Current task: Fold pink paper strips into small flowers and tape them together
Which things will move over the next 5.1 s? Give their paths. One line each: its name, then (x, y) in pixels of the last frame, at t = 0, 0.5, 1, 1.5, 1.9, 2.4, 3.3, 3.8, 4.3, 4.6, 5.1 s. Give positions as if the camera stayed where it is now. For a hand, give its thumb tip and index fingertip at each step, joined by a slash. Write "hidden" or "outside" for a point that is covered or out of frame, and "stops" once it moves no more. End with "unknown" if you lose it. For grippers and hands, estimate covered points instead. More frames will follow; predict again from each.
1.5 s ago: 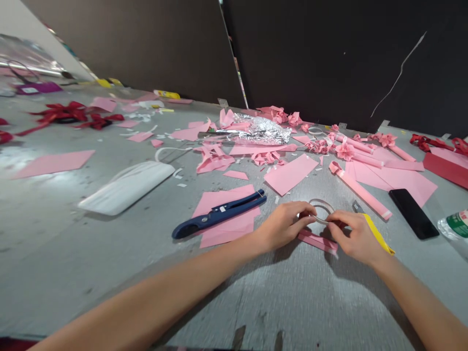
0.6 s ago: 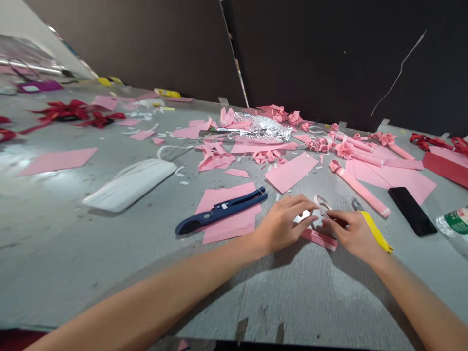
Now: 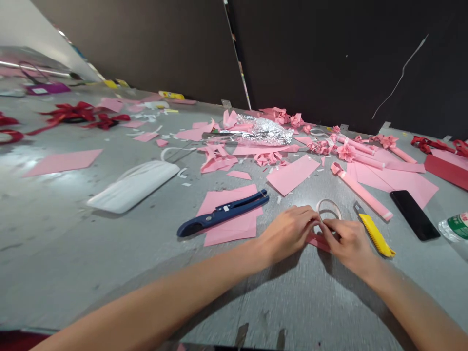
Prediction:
folded pink paper strip: (319, 242) (319, 242) (319, 242) (319, 242) (329, 244) (329, 234) (328, 234) (328, 235) (328, 237) (328, 236) (323, 238)
thin white tape roll: (329, 212) (335, 209) (339, 204) stops
left hand: (317, 222)/(319, 227) (298, 193)/(297, 200) (313, 225)/(313, 229) (315, 222)/(314, 222) (321, 256)/(317, 251) (318, 250)/(320, 253) (312, 250)/(328, 252) (312, 250)/(326, 251) (313, 249)/(328, 250) (314, 250)/(328, 251) (322, 241)/(327, 234)
right hand: (322, 227)/(317, 234) (326, 219)/(325, 229) (327, 222)/(321, 222) (323, 225)/(325, 234) (325, 221)/(324, 226) (332, 223)/(335, 230) (332, 228)/(336, 233) (331, 229)/(335, 231) (329, 228)/(336, 224) (328, 228)/(335, 226) (332, 232)/(332, 235)

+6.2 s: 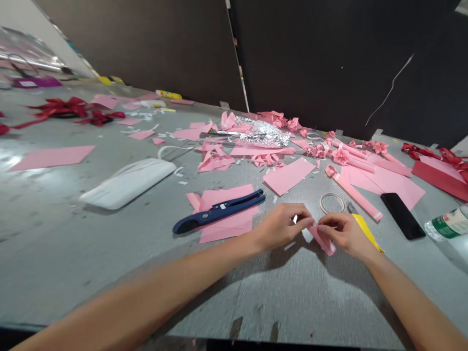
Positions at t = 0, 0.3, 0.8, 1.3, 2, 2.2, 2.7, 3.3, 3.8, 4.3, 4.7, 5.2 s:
folded pink paper strip: (321, 238) (319, 234) (310, 238) (311, 238) (312, 240) (313, 240) (313, 241) (314, 243) stops
left hand: (313, 221)/(310, 229) (310, 216)/(311, 220) (312, 219)/(313, 222) (311, 218)/(313, 223) (311, 219)/(313, 226) (311, 219)/(312, 226) (310, 221)/(313, 223) (311, 221)/(311, 225) (306, 222)/(308, 227) (310, 216)/(311, 217) (312, 220)/(309, 229) (312, 219)/(307, 229)
right hand: (316, 229)/(316, 237) (314, 220)/(315, 228) (312, 223)/(307, 230) (312, 225)/(306, 229) (312, 226)/(307, 230) (312, 226)/(307, 230) (312, 226)/(307, 232) (313, 227)/(308, 232) stops

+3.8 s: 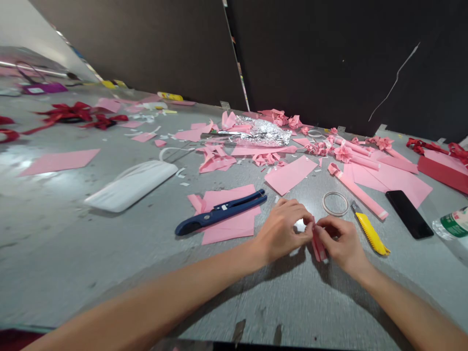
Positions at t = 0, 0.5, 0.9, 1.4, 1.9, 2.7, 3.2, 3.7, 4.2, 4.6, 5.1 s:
left hand: (309, 222)/(311, 227) (313, 216)/(314, 217) (315, 220)/(312, 229) (315, 219)/(310, 229) (312, 216)/(313, 220) (316, 222)/(316, 225) (316, 223)/(316, 225) (316, 221)/(316, 226) (315, 223)/(316, 227) (312, 219)/(313, 223) (315, 220)/(315, 223)

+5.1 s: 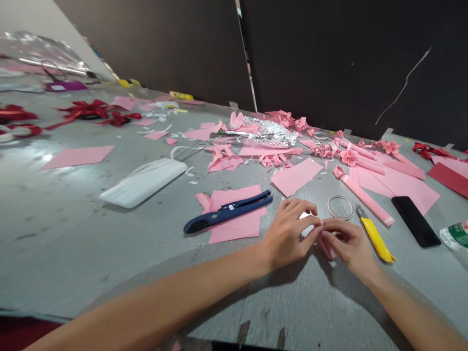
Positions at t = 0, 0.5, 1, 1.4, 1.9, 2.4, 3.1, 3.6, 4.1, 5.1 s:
folded pink paper strip: (327, 247) (318, 243) (314, 233) (313, 233) (317, 230) (312, 233) (312, 233) (312, 236) (318, 231) (319, 247)
left hand: (320, 224)/(321, 227) (321, 226)/(322, 227) (322, 228)/(326, 226) (321, 229)/(326, 228) (321, 227)/(323, 231) (319, 227)/(321, 232) (320, 227)/(321, 233) (319, 229)/(320, 235) (316, 226)/(313, 236) (319, 216)/(316, 225)
right hand: (320, 230)/(315, 235) (324, 226)/(321, 231) (321, 229)/(316, 232) (320, 230)/(314, 234) (321, 232)/(315, 233) (322, 233)/(314, 235) (323, 233)/(316, 237) (323, 234)/(315, 237) (321, 235)/(315, 239) (323, 233)/(325, 238)

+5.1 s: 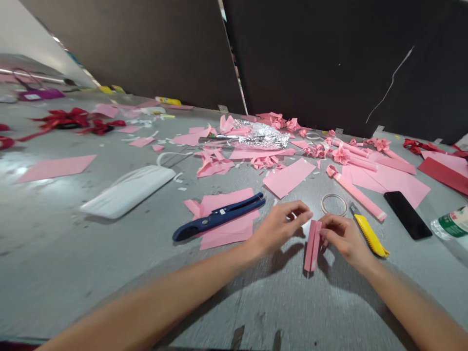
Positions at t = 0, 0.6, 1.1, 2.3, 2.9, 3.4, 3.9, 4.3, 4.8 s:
folded pink paper strip: (312, 246) (312, 236) (325, 214) (307, 252) (305, 247) (309, 235) (314, 230) stops
left hand: (312, 214)/(309, 224) (311, 214)/(309, 224) (312, 217)/(309, 225) (319, 231)/(310, 240) (316, 227)/(313, 237) (314, 229)/(313, 236) (311, 225)/(311, 231) stops
right hand: (316, 231)/(318, 236) (312, 233)/(313, 238) (330, 211)/(329, 216) (313, 229)/(314, 238) (315, 230)/(315, 237) (310, 238)/(313, 245) (310, 230)/(313, 240) (309, 230)/(306, 235) (309, 232)/(307, 239)

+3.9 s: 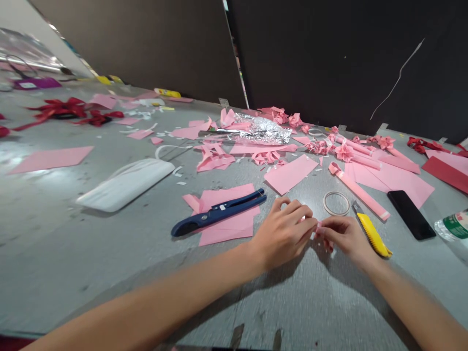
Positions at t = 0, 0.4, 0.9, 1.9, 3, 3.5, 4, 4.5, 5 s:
folded pink paper strip: (317, 229) (317, 229) (316, 232) (313, 231) (308, 217) (320, 215) (315, 226) stops
left hand: (313, 224)/(313, 229) (315, 224)/(314, 228) (315, 224)/(314, 230) (313, 224)/(310, 229) (286, 184)/(288, 196) (308, 214)/(307, 216) (305, 225)/(302, 231) (307, 222)/(310, 228) (306, 221)/(308, 224)
right hand: (312, 229)/(315, 238) (311, 229)/(308, 234) (311, 230)/(308, 238) (311, 229)/(310, 236) (322, 220)/(322, 231) (330, 214)/(333, 226) (322, 229)/(319, 235) (322, 227)/(317, 234) (323, 225)/(314, 229)

